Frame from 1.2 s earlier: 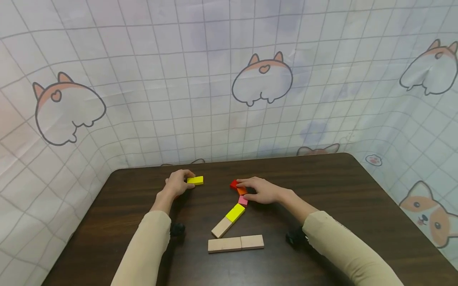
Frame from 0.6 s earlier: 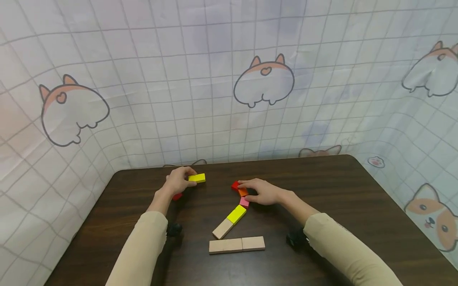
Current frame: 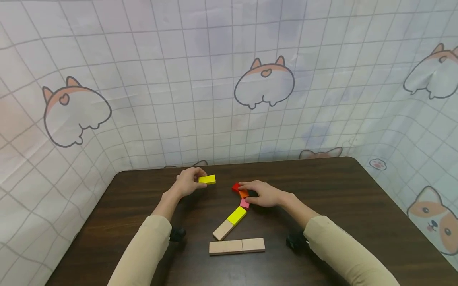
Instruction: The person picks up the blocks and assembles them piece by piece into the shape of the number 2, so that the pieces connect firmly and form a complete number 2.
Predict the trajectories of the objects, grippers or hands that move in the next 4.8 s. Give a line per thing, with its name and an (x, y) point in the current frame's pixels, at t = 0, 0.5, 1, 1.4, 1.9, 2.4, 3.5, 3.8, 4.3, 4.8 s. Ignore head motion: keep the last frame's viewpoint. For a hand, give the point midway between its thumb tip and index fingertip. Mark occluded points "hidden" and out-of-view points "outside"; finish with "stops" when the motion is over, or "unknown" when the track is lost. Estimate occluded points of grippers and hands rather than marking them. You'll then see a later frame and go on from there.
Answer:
yellow rectangular block: (207, 180) (214, 182) (218, 183) (221, 182) (222, 185) stops
left hand: (207, 179) (214, 181) (219, 182) (221, 182) (222, 183) (223, 186) (223, 185) (223, 185) (213, 183) (193, 185)

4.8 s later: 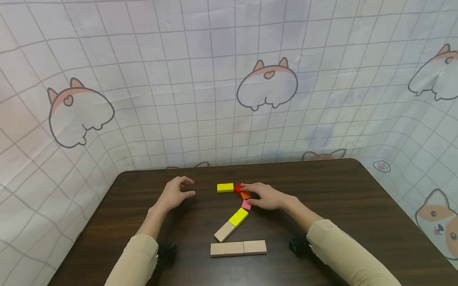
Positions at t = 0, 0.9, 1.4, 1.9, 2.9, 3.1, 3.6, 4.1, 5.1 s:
small red square block: (178, 196) (179, 196) (179, 196) (181, 192) (195, 189) (200, 189) (206, 188) (210, 189) (211, 191)
left hand: (195, 186) (184, 193) (183, 194) (185, 190) (199, 188) (203, 188) (209, 187) (213, 188) (214, 190)

